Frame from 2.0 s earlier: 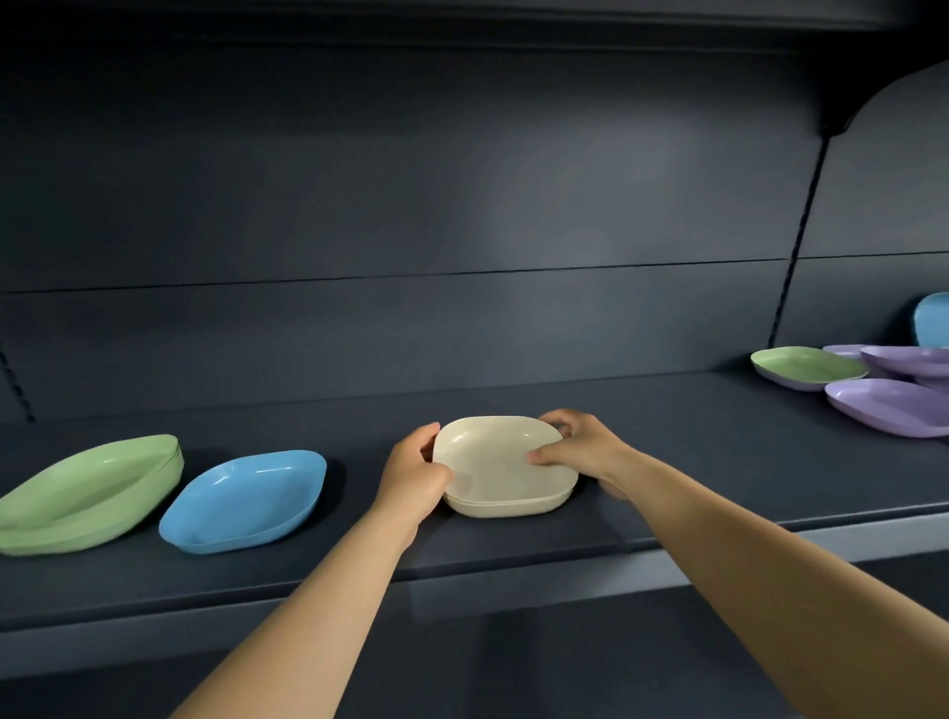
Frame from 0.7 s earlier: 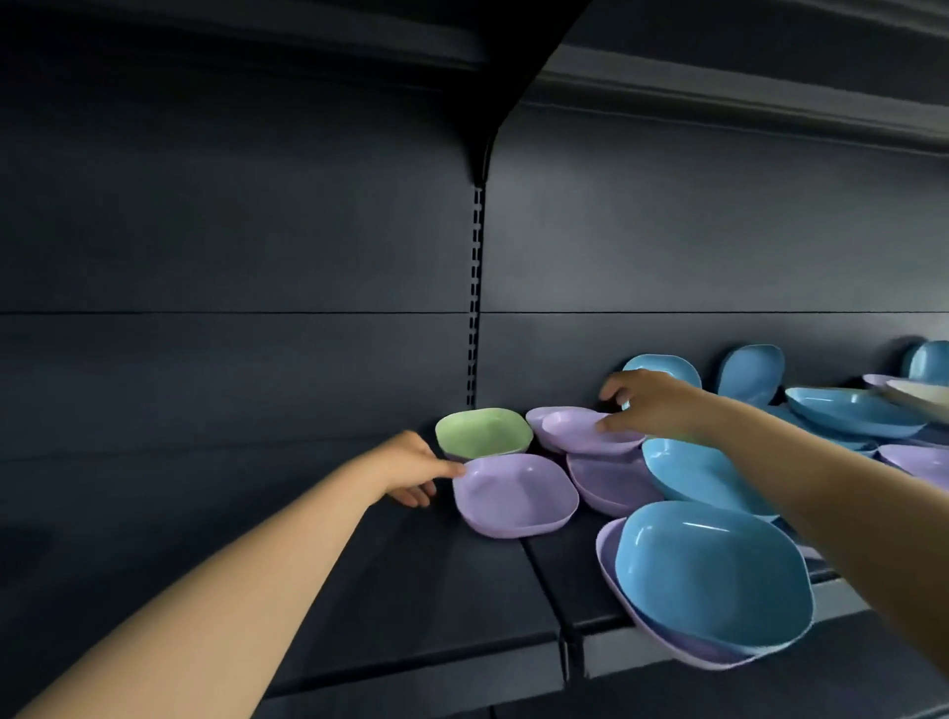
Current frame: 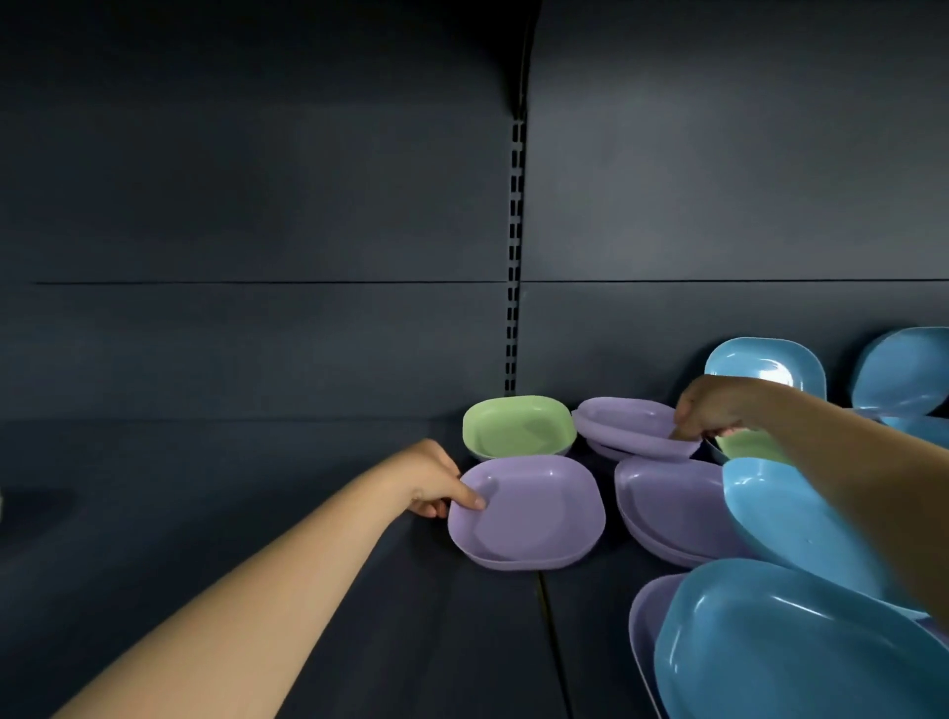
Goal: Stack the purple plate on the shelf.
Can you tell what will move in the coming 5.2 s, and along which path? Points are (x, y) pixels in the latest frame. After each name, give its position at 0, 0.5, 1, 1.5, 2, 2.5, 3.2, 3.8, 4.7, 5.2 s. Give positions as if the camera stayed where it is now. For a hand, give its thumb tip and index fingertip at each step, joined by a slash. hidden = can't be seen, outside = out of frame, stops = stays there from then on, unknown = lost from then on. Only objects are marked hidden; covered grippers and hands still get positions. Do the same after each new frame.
purple plate: (526, 511) (500, 492) (297, 518) (77, 568) outside hidden hidden hidden hidden hidden
purple plate: (636, 426) (624, 434) (521, 404) (231, 503) (114, 534) (76, 566) stops
green plate: (519, 426) (519, 426) (519, 426) (519, 426) (519, 426) (519, 426) (519, 426) (519, 426) (518, 423) (476, 401)
purple plate: (527, 455) (527, 455) (527, 455) (527, 455) (527, 455) (527, 455) (527, 455) (527, 455) (484, 460) (455, 464)
left hand: (482, 504)/(461, 496) (452, 492)/(432, 478) (268, 485)/(268, 482) (46, 545)/(65, 535) (8, 480)/(19, 524) (27, 517)/(35, 522) (98, 464)/(107, 440) (444, 417)/(424, 419) (471, 411)/(470, 401) (416, 387)/(433, 390)
right hand: (689, 450)/(704, 434) (654, 418)/(665, 413) (536, 379)/(537, 382) (244, 483)/(252, 478) (137, 512)/(157, 506) (114, 531)/(136, 502) (224, 488)/(268, 456) (617, 416)/(631, 401) (547, 402)/(558, 397) (514, 367)/(522, 374)

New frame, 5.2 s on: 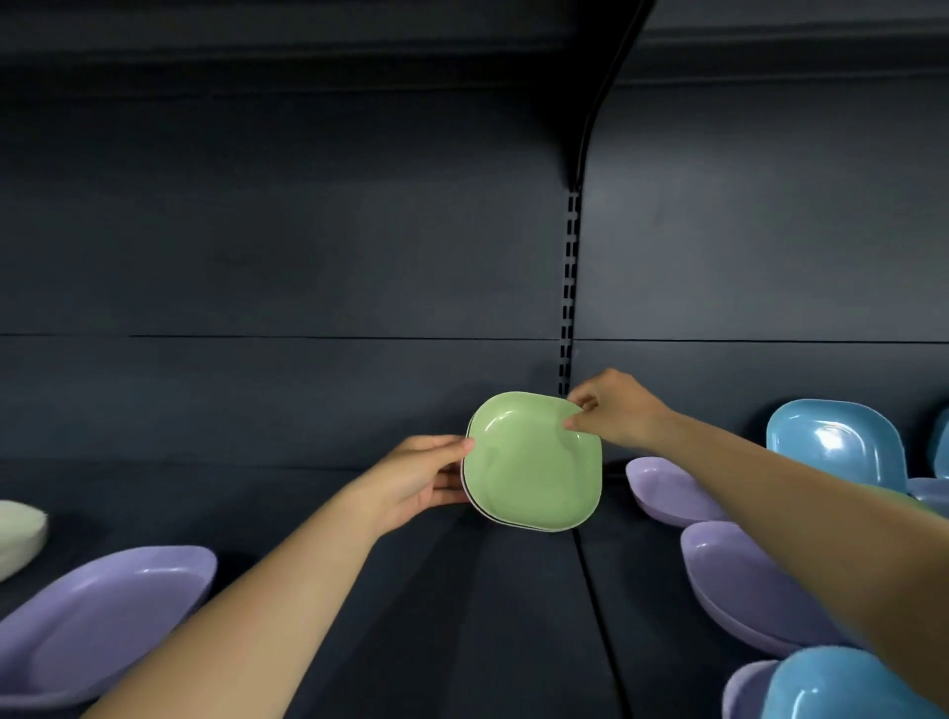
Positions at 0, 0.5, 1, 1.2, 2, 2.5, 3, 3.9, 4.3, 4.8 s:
green plate: (532, 460) (300, 460) (78, 558) (74, 526) (279, 576) (280, 586) (243, 584) outside outside outside
purple plate: (512, 525) (190, 470) outside outside (103, 574) (124, 611) (108, 606) stops
left hand: (473, 444)/(490, 447) (204, 440)/(230, 449) outside outside (23, 564)/(72, 519) (48, 601)/(86, 539) (29, 546)/(64, 517) outside outside outside
right hand: (569, 426)/(578, 433) (352, 416)/(347, 412) (166, 489)/(176, 492) (162, 468)/(174, 472) (318, 554)/(325, 561) (331, 550)/(332, 559) (304, 542)/(308, 549) outside outside outside

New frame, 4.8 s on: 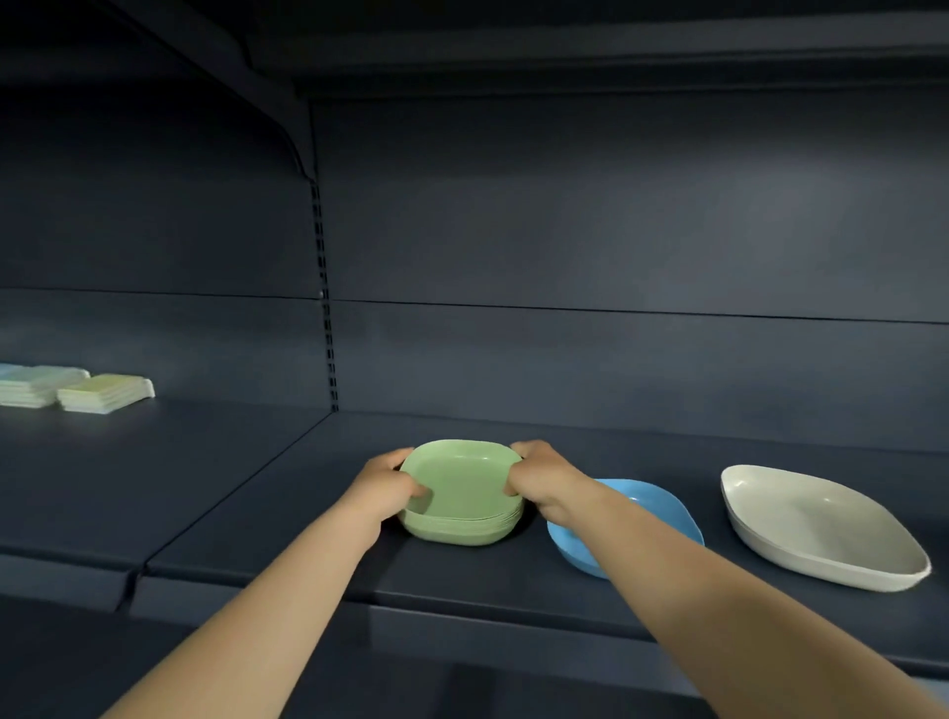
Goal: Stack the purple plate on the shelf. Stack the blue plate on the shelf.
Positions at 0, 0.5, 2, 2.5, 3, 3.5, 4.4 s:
left hand: (422, 499)/(431, 459) (611, 443)/(599, 387) outside outside outside outside outside
right hand: (516, 493)/(502, 480) (662, 455)/(655, 398) outside outside outside outside outside

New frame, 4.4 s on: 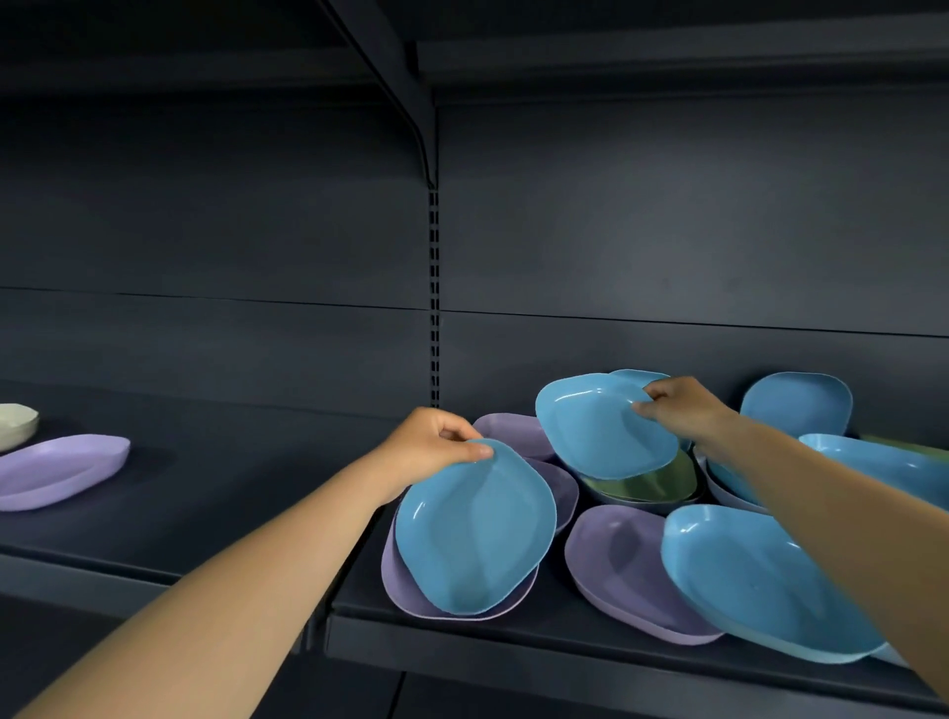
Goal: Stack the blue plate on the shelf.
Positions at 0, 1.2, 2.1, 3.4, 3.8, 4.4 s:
blue plate: (474, 526) (167, 464) outside outside outside hidden
blue plate: (607, 424) (265, 421) (1, 357) outside outside outside
left hand: (489, 450)/(490, 453) (159, 432)/(170, 433) outside outside outside outside
right hand: (636, 406)/(646, 420) (293, 418)/(305, 414) (43, 349)/(52, 342) outside outside outside

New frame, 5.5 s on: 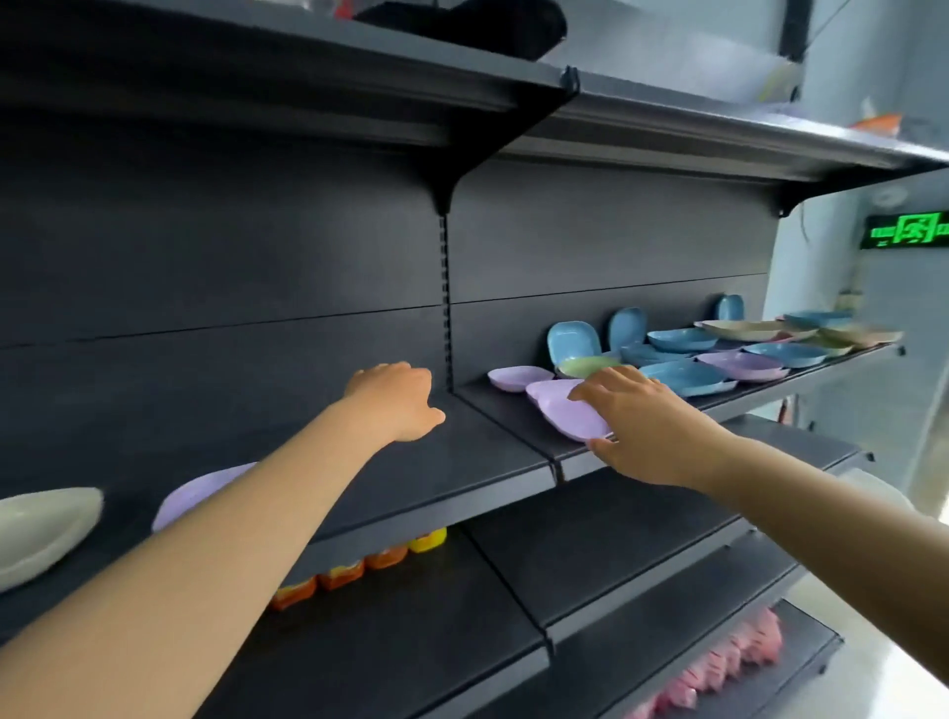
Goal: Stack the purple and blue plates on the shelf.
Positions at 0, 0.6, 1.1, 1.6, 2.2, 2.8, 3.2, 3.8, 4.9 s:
purple plate: (571, 411) (571, 411) (570, 421) (573, 412) (477, 408) (210, 479) (221, 488) (239, 495) (239, 495)
blue plate: (685, 378) (685, 378) (682, 382) (672, 388) (575, 361) (373, 425) (295, 415) (301, 424) outside
left hand: (440, 401)/(422, 387) (585, 354)/(569, 352) (563, 404)/(531, 405) (570, 405)/(551, 409) (458, 422)/(437, 418) (158, 476)/(131, 476) (175, 473)/(164, 474) (172, 463)/(180, 458) outside
right hand: (582, 433)/(560, 385) (719, 363)/(702, 335) (671, 374)/(646, 357) (644, 373)/(646, 371) (565, 347)/(565, 347) (389, 420)/(387, 418) (310, 413)/(311, 411) (319, 417)/(320, 416) outside

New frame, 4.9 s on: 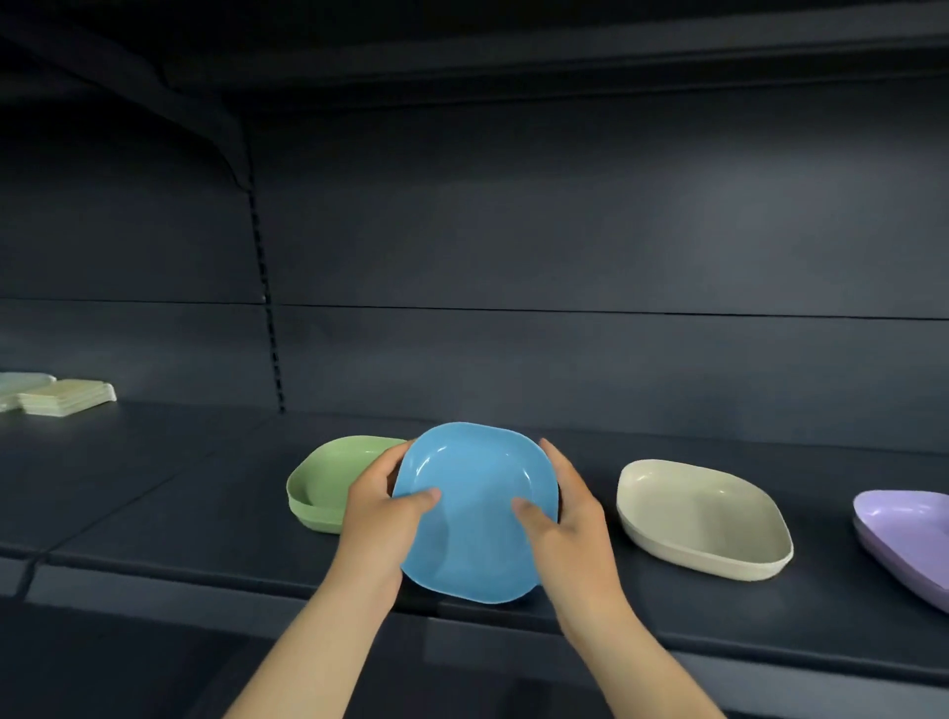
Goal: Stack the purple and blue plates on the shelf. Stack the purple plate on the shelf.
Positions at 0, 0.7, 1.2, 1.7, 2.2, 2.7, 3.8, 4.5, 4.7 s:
blue plate: (476, 511) (499, 484) (508, 496) (511, 506) (519, 512) (519, 512) hidden hidden hidden
left hand: (438, 492)/(440, 445) (464, 489)/(473, 440) (483, 500)/(470, 443) (482, 502)/(495, 480) (480, 475)/(475, 428) outside outside outside outside
right hand: (518, 497)/(528, 434) (538, 470)/(541, 432) (546, 474)/(549, 448) (548, 503)/(540, 467) (570, 483)/(577, 437) outside outside outside outside

